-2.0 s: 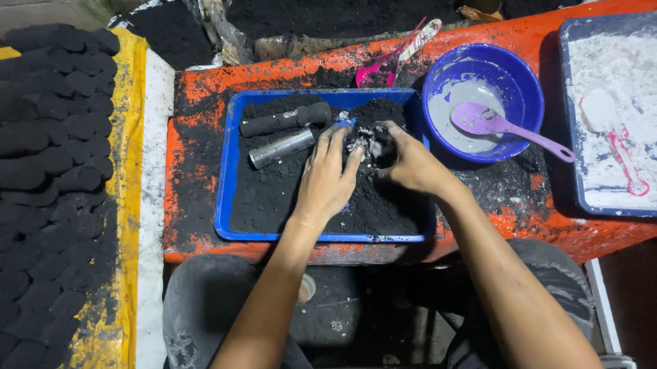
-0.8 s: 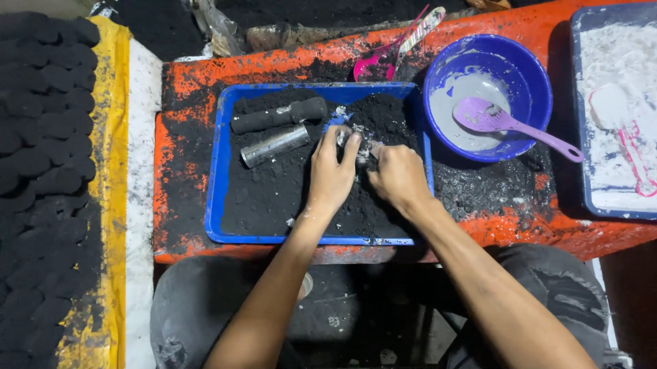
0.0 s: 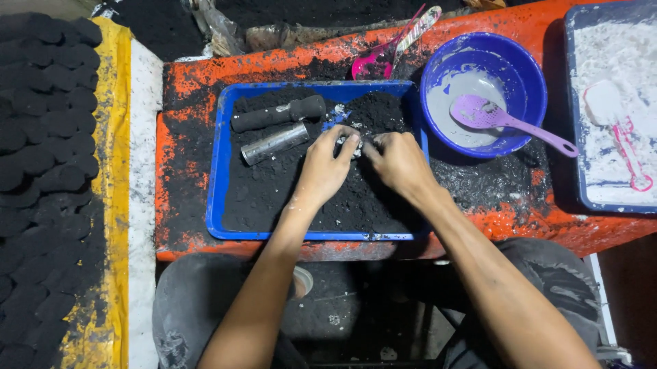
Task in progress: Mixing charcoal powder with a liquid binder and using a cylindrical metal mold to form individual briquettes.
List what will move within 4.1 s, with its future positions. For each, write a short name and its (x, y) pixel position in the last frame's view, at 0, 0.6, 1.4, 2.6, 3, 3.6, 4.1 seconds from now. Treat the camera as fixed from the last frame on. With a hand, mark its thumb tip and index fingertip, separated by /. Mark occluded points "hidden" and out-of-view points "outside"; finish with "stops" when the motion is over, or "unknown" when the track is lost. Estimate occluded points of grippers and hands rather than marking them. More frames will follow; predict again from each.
left hand: (354, 138)/(358, 135) (359, 153)/(355, 139) (367, 194)/(350, 149) (348, 158)/(344, 148) (349, 162)/(346, 149) (350, 161)/(350, 144) (360, 159)/(354, 140)
right hand: (368, 150)/(374, 157) (370, 157)/(370, 138) (373, 150)/(376, 149) (367, 154)/(368, 142) (373, 155)/(378, 148) (377, 151)/(382, 142) (371, 150)/(376, 139)

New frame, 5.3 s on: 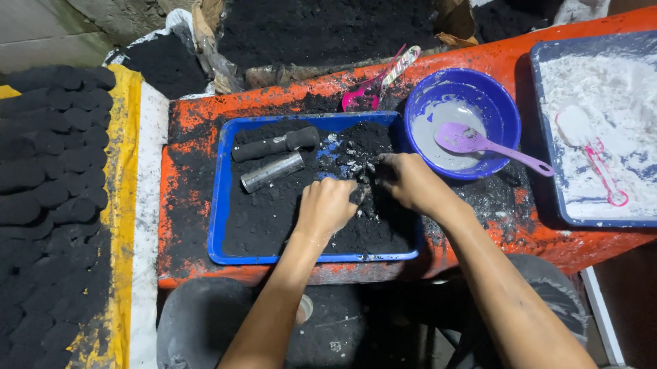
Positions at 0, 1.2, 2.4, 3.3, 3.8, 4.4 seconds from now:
black charcoal powder and binder mixture: (368, 189) (362, 185) (380, 187) (358, 200) (352, 185) (359, 179)
left hand: (346, 203)/(353, 190) (347, 197)/(348, 176) (372, 157)/(362, 159) (352, 208)/(346, 197) (345, 199)/(345, 166) (345, 182)/(337, 176)
right hand: (377, 182)/(376, 173) (378, 179)/(378, 169) (401, 191)/(400, 171) (367, 237)/(375, 170) (364, 201)/(361, 167) (373, 182)/(371, 158)

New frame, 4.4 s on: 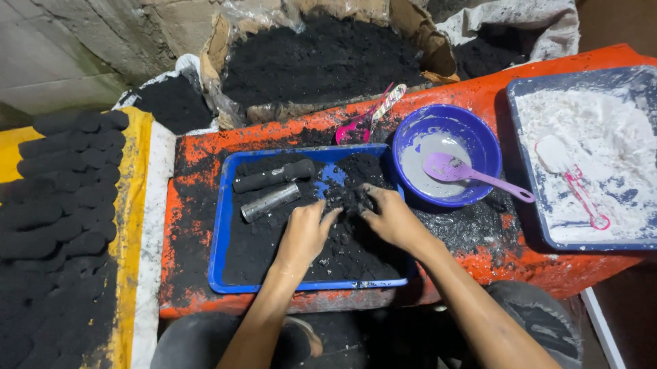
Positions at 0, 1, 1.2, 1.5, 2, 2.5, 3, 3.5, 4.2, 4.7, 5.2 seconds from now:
left hand: (336, 212)/(329, 206) (352, 226)/(352, 210) (340, 218)/(341, 200) (339, 212)/(330, 213) (334, 219)/(326, 195) (343, 209)/(329, 225) (351, 240)/(341, 199) (354, 228)/(352, 202) (348, 221)/(333, 204) (345, 208)/(334, 223) (337, 221)/(327, 210)
right hand: (362, 211)/(360, 189) (366, 211)/(363, 193) (369, 207)/(370, 194) (357, 208)/(355, 183) (359, 206)/(359, 173) (364, 206)/(364, 194) (369, 205)/(371, 186) (365, 210)/(366, 194) (360, 252)/(354, 197) (359, 215)/(359, 215) (368, 208)/(370, 189)

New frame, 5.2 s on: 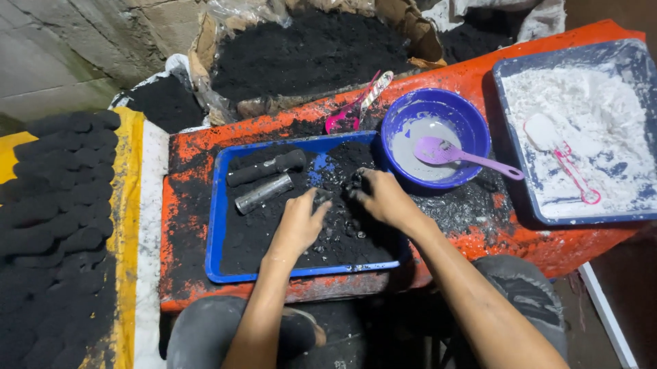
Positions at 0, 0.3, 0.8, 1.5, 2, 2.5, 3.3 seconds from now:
left hand: (328, 206)/(318, 197) (335, 203)/(323, 199) (332, 209)/(322, 196) (339, 210)/(330, 182) (345, 210)/(342, 189) (337, 211)/(334, 207) (343, 204)/(327, 213)

